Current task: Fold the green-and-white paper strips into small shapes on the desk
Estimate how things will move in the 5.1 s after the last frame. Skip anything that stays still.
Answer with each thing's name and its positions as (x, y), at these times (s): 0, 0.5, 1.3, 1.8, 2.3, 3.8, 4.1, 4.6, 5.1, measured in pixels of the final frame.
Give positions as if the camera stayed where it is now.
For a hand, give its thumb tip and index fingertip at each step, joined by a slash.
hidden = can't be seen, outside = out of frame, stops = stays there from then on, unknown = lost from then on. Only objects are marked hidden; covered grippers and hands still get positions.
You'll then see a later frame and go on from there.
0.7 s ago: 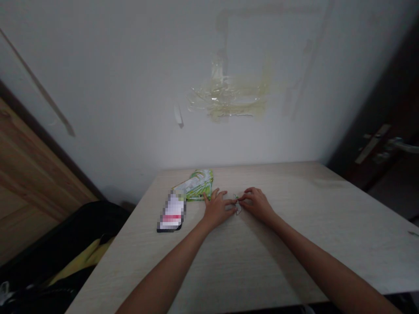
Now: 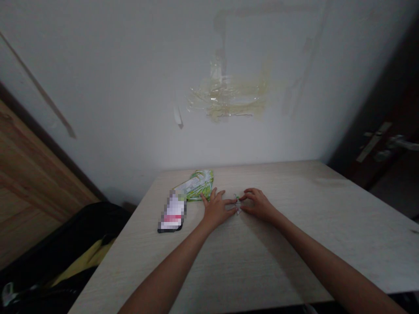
small folded green-and-white paper: (238, 203) (236, 204) (236, 203) (236, 203) (237, 203) (249, 193) (248, 193) (252, 189) (258, 186)
left hand: (238, 209)/(236, 201) (236, 207)/(234, 202) (235, 206)/(233, 202) (235, 206)/(234, 202) (231, 205)/(233, 199) stops
right hand: (243, 207)/(241, 200) (242, 206)/(240, 205) (242, 213)/(240, 205) (241, 216)/(240, 205) (246, 204)/(243, 203) (257, 193)/(255, 193) (253, 196)/(247, 193) (253, 196)/(248, 193) (258, 193)/(256, 189)

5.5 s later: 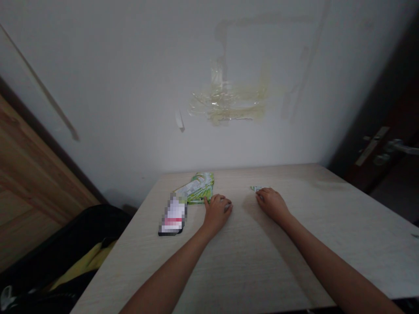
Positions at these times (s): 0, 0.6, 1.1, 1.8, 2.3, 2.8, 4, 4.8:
green-and-white paper sheet: (191, 188) (191, 188) (192, 190) (197, 190) (203, 195) (224, 198) (234, 199) (232, 200)
left hand: (231, 206)/(231, 204) (232, 210)/(233, 205) (218, 200)/(209, 190) (215, 199)/(211, 190) (215, 197)/(216, 197) (232, 205)/(233, 205) (234, 210)/(236, 206) (241, 220)/(234, 204)
right hand: (258, 196)/(256, 195) (243, 208)/(237, 204) (244, 208)/(238, 205) (244, 209)/(238, 204) (244, 209)/(237, 204) (247, 206)/(240, 202) (248, 211)/(243, 204) (248, 213)/(242, 207)

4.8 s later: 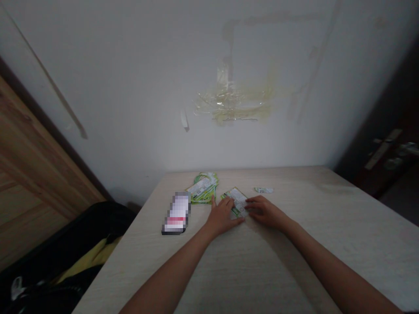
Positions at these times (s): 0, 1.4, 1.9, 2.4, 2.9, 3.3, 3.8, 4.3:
green-and-white paper sheet: (236, 201) (239, 202) (240, 205) stops
left hand: (244, 221)/(238, 205) (240, 214)/(242, 212) (239, 207)/(237, 207) (237, 209)/(240, 204) (238, 212)/(241, 210) (240, 213)/(241, 210) (239, 212)/(241, 208) (242, 214)/(245, 212)
right hand: (252, 214)/(245, 209) (250, 216)/(244, 213) (250, 206)/(246, 205) (252, 205)/(246, 200) (249, 211)/(246, 210) (249, 210)/(244, 209) (249, 208)/(246, 208) (249, 208)/(245, 204)

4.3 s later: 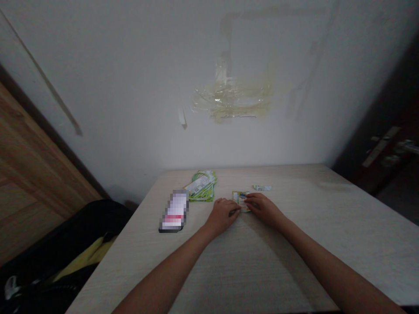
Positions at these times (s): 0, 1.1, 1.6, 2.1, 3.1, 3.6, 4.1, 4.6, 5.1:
left hand: (240, 211)/(243, 210) (235, 211)/(236, 203) (235, 211)/(236, 204) (235, 210)/(236, 204) (235, 210)/(236, 204) (236, 209)/(236, 206) (236, 206)/(238, 202) stops

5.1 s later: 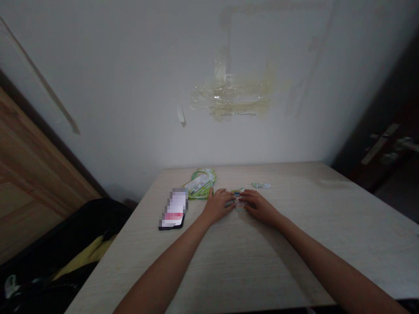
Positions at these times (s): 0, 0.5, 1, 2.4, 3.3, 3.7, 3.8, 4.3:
right hand: (247, 206)/(238, 200) (248, 198)/(245, 199) (249, 198)/(248, 199) (253, 209)/(247, 199) (249, 198)/(246, 193) (249, 199)/(245, 189) (250, 200)/(245, 189) (246, 204)/(242, 194)

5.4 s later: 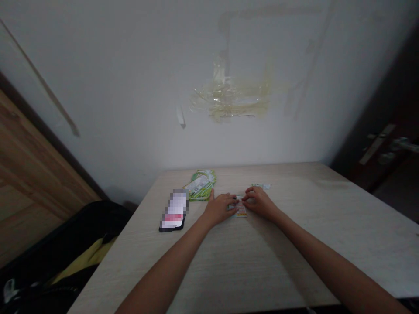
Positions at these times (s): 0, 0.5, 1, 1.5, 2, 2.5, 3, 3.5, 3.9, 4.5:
right hand: (245, 203)/(244, 201) (246, 210)/(244, 202) (248, 217)/(244, 201) (249, 207)/(247, 206) (247, 206)/(245, 205) (245, 200)/(241, 197) (245, 200)/(240, 193) (244, 201)/(242, 199) (245, 203)/(241, 198) (248, 213)/(242, 199)

